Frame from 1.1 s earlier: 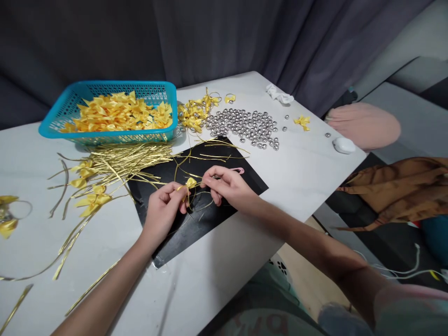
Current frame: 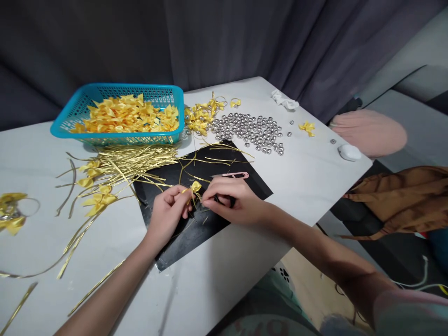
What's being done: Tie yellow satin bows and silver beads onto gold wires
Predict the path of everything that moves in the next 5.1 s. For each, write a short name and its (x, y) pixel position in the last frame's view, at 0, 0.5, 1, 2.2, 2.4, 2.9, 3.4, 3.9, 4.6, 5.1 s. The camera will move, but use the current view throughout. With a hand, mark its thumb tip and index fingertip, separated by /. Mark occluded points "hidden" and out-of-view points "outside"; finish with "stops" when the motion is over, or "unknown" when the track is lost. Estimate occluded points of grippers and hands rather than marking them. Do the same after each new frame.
yellow satin bow with gold wire: (195, 188) (195, 188) (194, 187) (193, 187) (193, 188) (195, 188) (191, 183) stops
left hand: (192, 192)/(191, 203) (192, 192)/(192, 203) (190, 191)/(193, 201) (189, 191)/(192, 202) (190, 190)/(193, 200) (189, 191)/(191, 203) (185, 186)/(189, 197) (187, 187)/(189, 199) (182, 184)/(184, 194) (184, 186)/(186, 196)
right hand: (206, 202)/(207, 209) (196, 182)/(196, 181) (200, 188)/(194, 190) (196, 190)/(194, 192) (195, 189)/(193, 190) (200, 191)/(197, 197) (199, 196)/(202, 194) (193, 189)/(191, 192) (225, 175)/(224, 181) (213, 181)/(215, 186)

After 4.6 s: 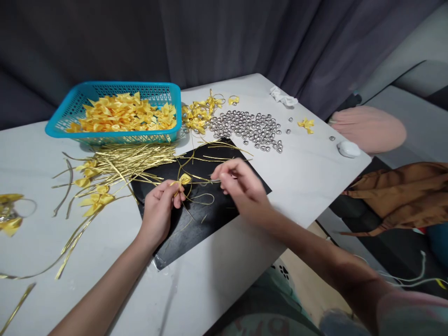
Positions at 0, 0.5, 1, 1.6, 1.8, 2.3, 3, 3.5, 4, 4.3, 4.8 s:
yellow satin bow with gold wire: (185, 180) (187, 182) (187, 184) (187, 184) (187, 184) (196, 192) (192, 188) (196, 191) (196, 190) (198, 191) (193, 187)
left hand: (179, 183)/(181, 193) (181, 185)/(184, 195) (181, 186)/(184, 196) (183, 187)/(184, 197) (183, 187)/(184, 197) (190, 195)/(190, 204) (187, 190)/(189, 199) (191, 193)/(191, 204) (191, 193)/(191, 203) (192, 193)/(194, 204) (188, 190)/(191, 199)
right hand: (222, 173)/(221, 179) (210, 179)/(213, 184) (201, 183)/(201, 188) (217, 170)/(215, 175) (216, 162)/(217, 167) (192, 138)/(195, 142) (206, 162)/(210, 168) (150, 115)/(157, 122) (170, 147)/(175, 149) (173, 153)/(176, 156) (199, 168)/(202, 171)

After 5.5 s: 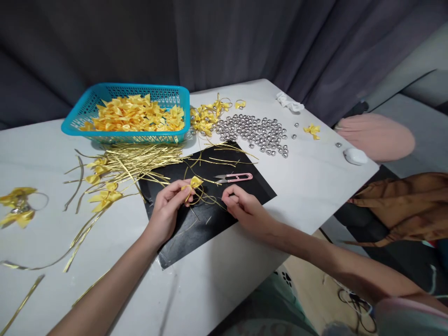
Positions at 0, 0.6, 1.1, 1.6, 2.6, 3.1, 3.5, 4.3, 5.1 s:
right hand: (224, 196)/(227, 204) (224, 185)/(222, 192) (212, 191)/(206, 190) (213, 185)/(211, 190) (206, 190)/(202, 194) (210, 192)/(204, 194) (210, 193)/(202, 197) (201, 206)/(195, 203) (212, 185)/(214, 184)

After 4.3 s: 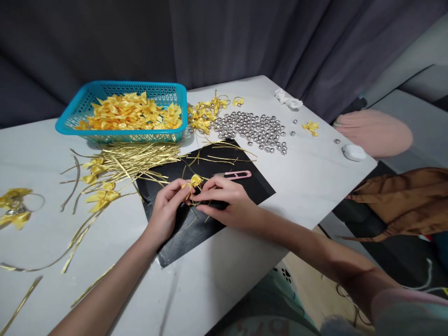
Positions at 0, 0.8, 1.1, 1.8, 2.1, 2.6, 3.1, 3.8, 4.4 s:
left hand: (194, 186)/(195, 194) (194, 185)/(194, 193) (194, 185)/(194, 194) (193, 187)/(194, 196) (194, 187)/(193, 197) (193, 188)/(192, 199) stops
right hand: (200, 204)/(193, 201) (210, 183)/(212, 182) (213, 172)/(218, 171) (208, 188)/(199, 193) (205, 193)/(199, 196) (205, 191)/(199, 196) (203, 193)/(197, 197) stops

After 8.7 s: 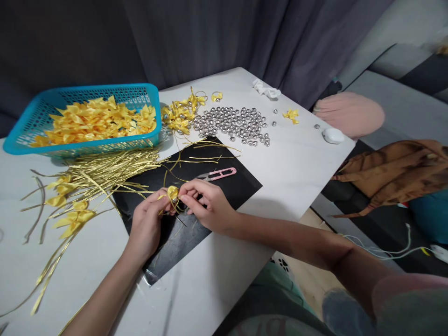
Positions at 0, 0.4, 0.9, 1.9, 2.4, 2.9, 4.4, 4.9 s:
yellow satin bow with gold wire: (172, 193) (173, 194) (173, 194) (173, 194) (176, 196) (176, 201) (180, 195) (180, 195)
right hand: (181, 197)/(180, 199) (180, 197)/(179, 200) (180, 197)/(177, 200) (180, 198)/(177, 201) (180, 188)/(179, 192) (163, 186)/(171, 193) (170, 154)/(185, 162) (160, 164)/(182, 165)

